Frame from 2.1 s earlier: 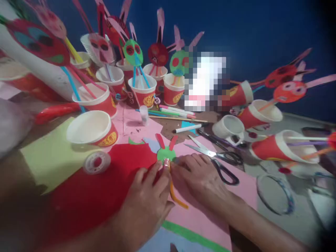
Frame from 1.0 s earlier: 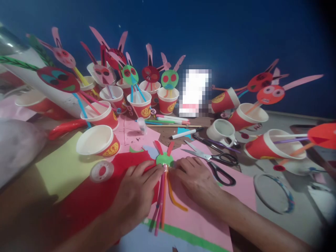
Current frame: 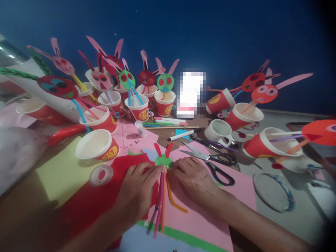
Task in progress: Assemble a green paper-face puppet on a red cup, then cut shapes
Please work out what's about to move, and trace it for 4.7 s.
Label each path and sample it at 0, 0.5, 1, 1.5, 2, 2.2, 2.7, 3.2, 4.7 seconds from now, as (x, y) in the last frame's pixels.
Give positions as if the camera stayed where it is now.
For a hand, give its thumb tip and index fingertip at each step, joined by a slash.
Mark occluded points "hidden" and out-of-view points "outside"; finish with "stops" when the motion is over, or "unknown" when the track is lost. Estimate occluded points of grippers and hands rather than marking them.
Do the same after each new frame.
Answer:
left hand: (147, 179)/(163, 167) (154, 180)/(167, 170) (152, 182)/(163, 174) (148, 184)/(164, 171) (143, 169)/(151, 164) (145, 165)/(152, 162) (158, 163)/(156, 166) (157, 164)/(155, 165) (157, 163)/(153, 166)
right hand: (179, 172)/(172, 175) (178, 172)/(174, 177) (173, 171)/(163, 168) (185, 164)/(172, 159) (176, 156)/(173, 162) (177, 156)/(172, 159) (179, 159)/(174, 160) (180, 159)/(174, 162) (183, 165)/(177, 171)

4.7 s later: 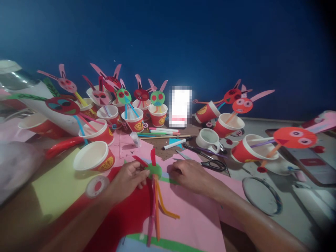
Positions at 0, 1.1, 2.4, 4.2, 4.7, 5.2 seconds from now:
green paper puppet face with red ears: (154, 170) (153, 166) (148, 168) (183, 196) (148, 174) (156, 162)
bundle of pink, orange and yellow straws: (156, 205) (164, 201) (157, 199) (172, 228) (148, 219) (155, 202)
left hand: (151, 171)/(148, 175) (149, 177)/(151, 182) (150, 180)/(153, 185) (168, 217)/(170, 207) (141, 220)/(152, 224) (151, 181)/(158, 181)
right hand: (176, 173)/(171, 179) (160, 170)/(165, 180) (157, 172)/(161, 180) unknown

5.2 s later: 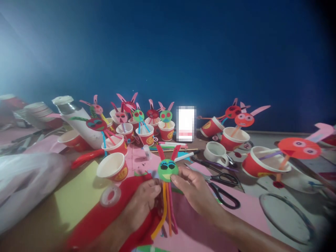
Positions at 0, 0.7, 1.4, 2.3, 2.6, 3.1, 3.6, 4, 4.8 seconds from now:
green paper puppet face with red ears: (167, 170) (162, 171) (162, 172) (162, 171) (162, 171) (163, 169) (166, 173) (164, 172) (160, 170)
bundle of pink, orange and yellow straws: (167, 208) (163, 208) (163, 208) (163, 209) (164, 209) (161, 206) (157, 213) (159, 204) (155, 199)
left hand: (163, 187)/(169, 189) (168, 187)/(168, 189) (168, 188)/(171, 186) (169, 187)/(170, 185) (167, 188)/(168, 190) (161, 183)/(167, 185) (160, 185)/(167, 190) (163, 188)/(163, 189) (162, 183)/(162, 180)
right hand: (172, 175)/(170, 182) (172, 172)/(174, 186) (173, 170)/(174, 184) (169, 177)/(169, 183) (169, 176)/(172, 184) (169, 175)/(173, 184) (169, 178)/(170, 188) (169, 176)/(169, 184) (167, 180)/(168, 185)

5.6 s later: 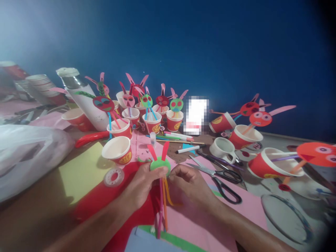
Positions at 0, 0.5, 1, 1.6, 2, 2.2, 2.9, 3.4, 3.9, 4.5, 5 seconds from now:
green paper puppet face with red ears: (160, 167) (158, 170) (159, 172) (161, 169) (162, 171) (163, 170) (170, 162) (170, 164) (170, 162) (172, 161) (169, 168)
bundle of pink, orange and yellow straws: (163, 200) (165, 206) (166, 209) (174, 205) (173, 206) (173, 202) (167, 200) (165, 199) (164, 196) (160, 193) (165, 200)
left hand: (168, 168)/(167, 173) (168, 171)/(166, 173) (168, 174)/(163, 176) (167, 169)/(163, 170) (170, 172)/(164, 173) (170, 169)/(168, 172) (173, 178)/(169, 179) (164, 176)/(165, 180) (163, 171)/(163, 176) (158, 166)/(162, 170) (163, 161)/(167, 172)
right hand: (172, 178)/(172, 183) (173, 181)/(174, 190) (173, 184)/(174, 190) (176, 168)/(178, 180) (173, 171)/(174, 181) (174, 171)/(176, 180) (175, 168)/(177, 176) (174, 170)/(175, 177) (177, 165)/(179, 173) (176, 165)/(177, 171) (174, 173)/(175, 178)

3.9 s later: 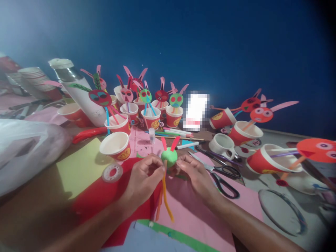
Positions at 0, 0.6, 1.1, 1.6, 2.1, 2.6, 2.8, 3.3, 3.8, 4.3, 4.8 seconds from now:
green paper puppet face with red ears: (169, 157) (171, 157) (168, 164) (161, 160) (160, 163) (161, 163) (161, 163) (161, 165) (162, 166) stops
bundle of pink, orange and yellow straws: (163, 192) (159, 188) (164, 196) (161, 196) (171, 197) (171, 199) (172, 200) (172, 201) (172, 204) stops
left hand: (162, 167)/(162, 171) (157, 162)/(161, 166) (162, 157)/(166, 168) (162, 159)/(160, 166) (162, 158)/(162, 170) (161, 159)/(161, 172) (161, 159)/(161, 172) (163, 161)/(161, 174) (164, 163)/(161, 175) stops
right hand: (176, 161)/(178, 169) (175, 160)/(176, 167) (173, 169)/(174, 174) (169, 168)/(172, 175) (165, 172)/(170, 178) (165, 174)/(170, 179) (166, 175)/(169, 179) (166, 181)/(169, 183) (167, 183)/(167, 188) (166, 186)/(166, 191) (167, 188)/(165, 193)

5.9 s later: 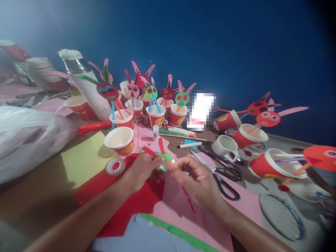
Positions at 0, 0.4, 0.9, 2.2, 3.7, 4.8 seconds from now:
bundle of pink, orange and yellow straws: (186, 192) (186, 184) (180, 192) stops
left hand: (167, 158)/(163, 170) (162, 162)/(162, 166) (161, 165)/(165, 165) (160, 161)/(163, 164) (169, 165)/(166, 170) (174, 169)/(169, 175)
right hand: (173, 170)/(174, 173) (176, 162)/(176, 161) (170, 167)/(176, 166) (170, 168)/(175, 165) (168, 167)/(174, 165) (176, 163)/(177, 172)

